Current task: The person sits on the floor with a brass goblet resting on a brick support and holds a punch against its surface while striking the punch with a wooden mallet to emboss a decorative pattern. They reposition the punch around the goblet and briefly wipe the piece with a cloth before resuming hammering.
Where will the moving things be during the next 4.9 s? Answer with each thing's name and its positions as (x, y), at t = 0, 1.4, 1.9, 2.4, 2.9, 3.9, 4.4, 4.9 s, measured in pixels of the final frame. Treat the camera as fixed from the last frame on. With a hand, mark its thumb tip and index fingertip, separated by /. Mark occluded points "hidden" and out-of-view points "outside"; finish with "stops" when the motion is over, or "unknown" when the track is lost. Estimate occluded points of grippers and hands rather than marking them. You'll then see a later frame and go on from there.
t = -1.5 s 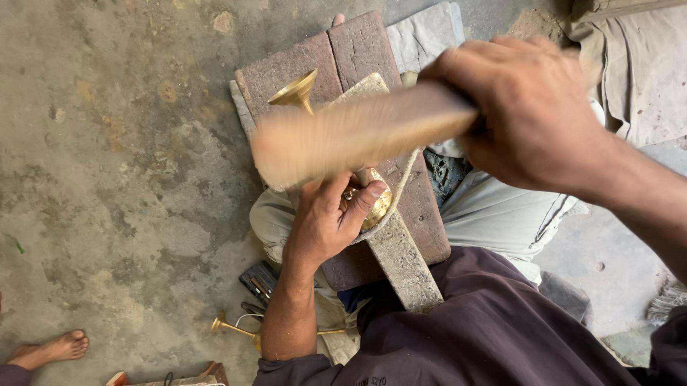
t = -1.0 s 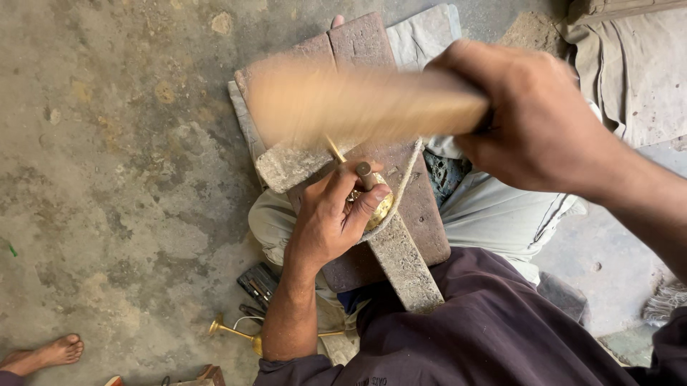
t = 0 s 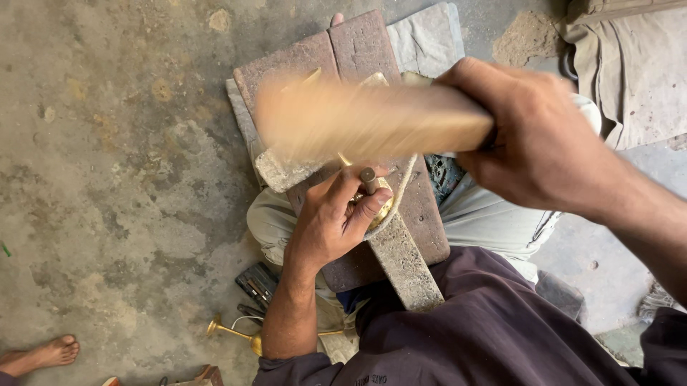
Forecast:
wooden mallet stick: (419, 118) (471, 90) (465, 91) (448, 126) (413, 158) (385, 149) (373, 156) (406, 179)
metal punch: (369, 180) (377, 183) (374, 180) (352, 187) (372, 191) (372, 189) (373, 194) hidden
left hand: (386, 194)/(379, 173) (393, 196)/(386, 174) (391, 194)/(383, 172) (376, 199)/(367, 177) (388, 203)/(380, 185) (382, 209)/(383, 180) (382, 213)/(379, 193) (381, 216)/(386, 199)
right hand: (462, 139)/(451, 103) (462, 149)/(461, 120) (461, 151)/(469, 121) (474, 167)/(488, 127) (456, 181)/(423, 115) (428, 179)/(405, 109) (438, 182)/(411, 136) (454, 179)/(411, 135)

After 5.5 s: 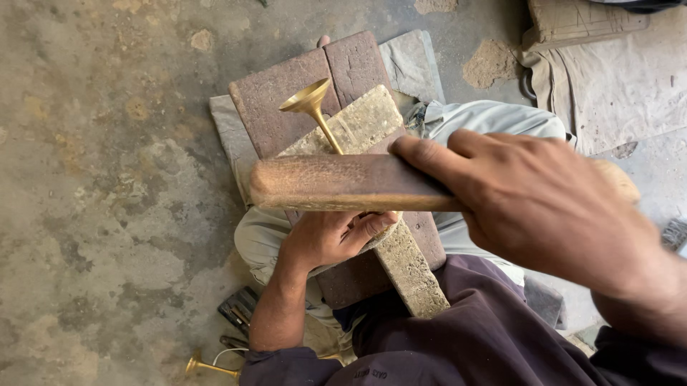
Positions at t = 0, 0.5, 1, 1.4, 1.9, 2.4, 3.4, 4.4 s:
wooden mallet stick: (413, 183) (399, 189) (419, 184) (542, 144) (588, 93) (456, 191) (412, 202) (389, 212)
metal punch: hidden hidden (378, 213) (306, 249) (343, 233) hidden hidden hidden
left hand: (391, 224)/(391, 205) (386, 229)/(384, 205) (388, 228)/(385, 219) (321, 244)/(301, 231) (367, 229)/(343, 223) (373, 233)/(364, 223) (373, 235)/(362, 228) (381, 224)/(374, 226)
right hand: (452, 182)/(405, 138) (430, 183)/(385, 134) (468, 189)/(434, 154) (527, 202)/(544, 156) (574, 136)/(605, 77) (413, 198)/(378, 187) (421, 187)/(382, 163) (427, 190)/(380, 173)

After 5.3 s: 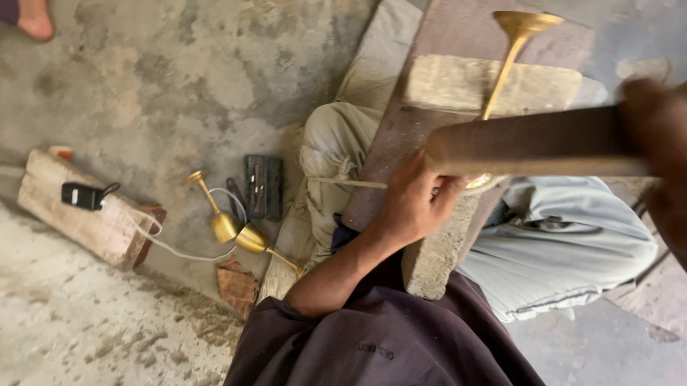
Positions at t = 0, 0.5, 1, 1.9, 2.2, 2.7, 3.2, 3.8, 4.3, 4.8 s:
wooden mallet stick: (601, 142) outside (686, 145) (615, 269) (596, 301) (589, 279) (681, 177) outside outside outside
metal punch: hidden hidden (503, 150) hidden hidden (418, 149) (492, 144) (516, 184) (514, 172) (504, 192)
left hand: (470, 175)/(465, 153) (495, 165)/(487, 143) (512, 171)/(506, 147) (459, 160)/(437, 134) (455, 161)/(437, 130) (434, 157)/(424, 150) (491, 169)/(492, 145) (483, 170)/(526, 177) (485, 167)/(530, 165) (476, 175)/(519, 183)
right hand: (616, 144)/(610, 85) outside outside (582, 273)/(602, 264) (562, 290)/(579, 279) (560, 270)/(582, 268) (642, 198)/outside (657, 221)/outside (621, 247)/(654, 229) (616, 236)/(653, 230)

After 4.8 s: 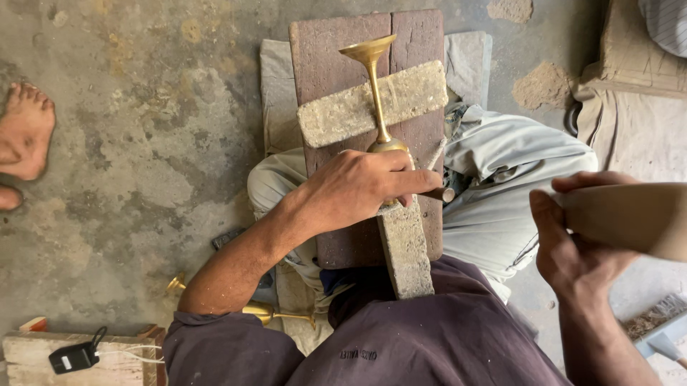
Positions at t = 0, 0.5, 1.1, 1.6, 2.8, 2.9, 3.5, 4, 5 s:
wooden mallet stick: (623, 217) (590, 214) (551, 192) (573, 133) (525, 141) (522, 143) (449, 150) (442, 155) (616, 118)
metal punch: (433, 192) (416, 189) (402, 151) (449, 136) (444, 146) (438, 149) (372, 211) (378, 209) (441, 155)
white rope: (391, 208) (391, 208) (391, 208) (391, 208) (391, 208) (391, 208) (395, 202) (398, 199) (413, 195)
left hand: (403, 186)/(439, 181) (403, 197)/(422, 179) (415, 172)/(408, 134) (457, 157)/(447, 127) (453, 165)/(442, 138) (446, 167)/(436, 142) (379, 216)/(372, 202) (388, 212)/(379, 199) (451, 175)/(445, 140)
right hand: (537, 193)/(560, 179) (552, 201)/(601, 185) (536, 219)/(562, 189) (553, 183)/(584, 122) (492, 177)/(504, 147) (492, 186)/(502, 151) (428, 199)/(436, 156) (426, 198)/(426, 158) (558, 162)/(588, 129)

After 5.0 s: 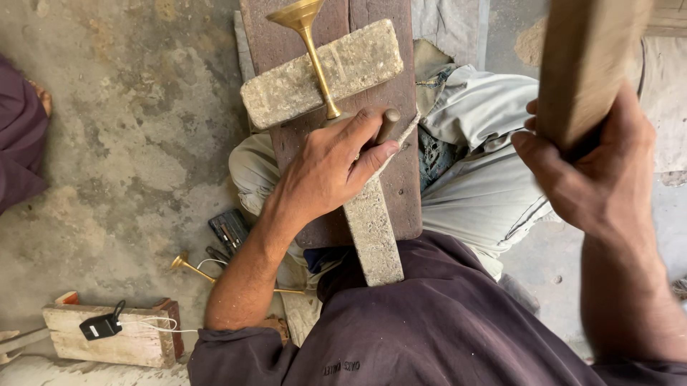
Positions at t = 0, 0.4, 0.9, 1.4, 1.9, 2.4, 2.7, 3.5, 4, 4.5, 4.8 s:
wooden mallet stick: (585, 75) (506, 98) (550, 84) (488, 154) (447, 182) (392, 130) (470, 142) (533, 63) (527, 101) (530, 107) (540, 106)
metal punch: (384, 130) (387, 126) (382, 130) (304, 138) (291, 132) (297, 131) (317, 143) (398, 117) (396, 119) (384, 128) (382, 132)
white rope: (386, 161) (386, 161) (386, 161) (386, 161) (353, 136) (346, 119) (402, 109) stops
left hand: (396, 151)/(389, 113) (393, 147)/(385, 121) (385, 152)/(379, 133) (323, 160)/(323, 138) (303, 142)/(298, 147) (313, 142)/(305, 132) (346, 162)/(331, 132) (404, 143)/(395, 116) (402, 148)/(394, 119) (390, 156)/(382, 125) (386, 159)/(380, 126)
right hand: (520, 130)/(554, 90) (540, 115)/(543, 67) (538, 135)/(556, 86) (502, 174)/(507, 129) (422, 215)/(446, 180) (366, 187)/(383, 105) (440, 174)/(464, 128) (520, 118)/(541, 83) (548, 136)/(544, 101) (555, 136)/(561, 84) (558, 154)/(560, 96)

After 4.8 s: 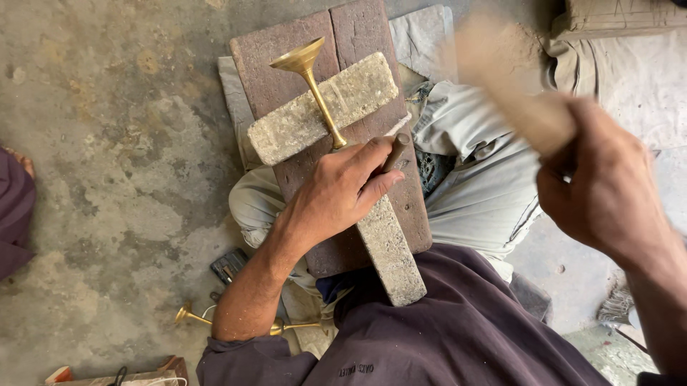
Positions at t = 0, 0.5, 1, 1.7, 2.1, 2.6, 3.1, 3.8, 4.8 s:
wooden mallet stick: (531, 113) (522, 139) (539, 150) (490, 180) (405, 181) (389, 132) (487, 133) (499, 100) (499, 118)
metal punch: (394, 154) (391, 162) (386, 169) (369, 180) (291, 189) (294, 181) (399, 140) (410, 132) (404, 147)
white rope: (397, 127) (397, 127) (397, 127) (397, 127) (356, 172) (341, 139) (386, 126) stops
left hand: (401, 179)/(391, 149) (397, 185)/(391, 155) (391, 192)/(386, 164) (378, 203)/(382, 173) (315, 192)/(302, 183) (311, 187)/(295, 170) (416, 164)/(401, 121) (420, 153)/(410, 123) (414, 170)/(411, 141)
right hand: (556, 153)/(548, 102) (556, 156)/(556, 116) (552, 188)/(562, 140) (535, 197)/(541, 155) (395, 211)/(420, 165) (380, 191)/(392, 114) (479, 176)/(487, 135) (523, 127)/(513, 94) (523, 119)/(513, 90)

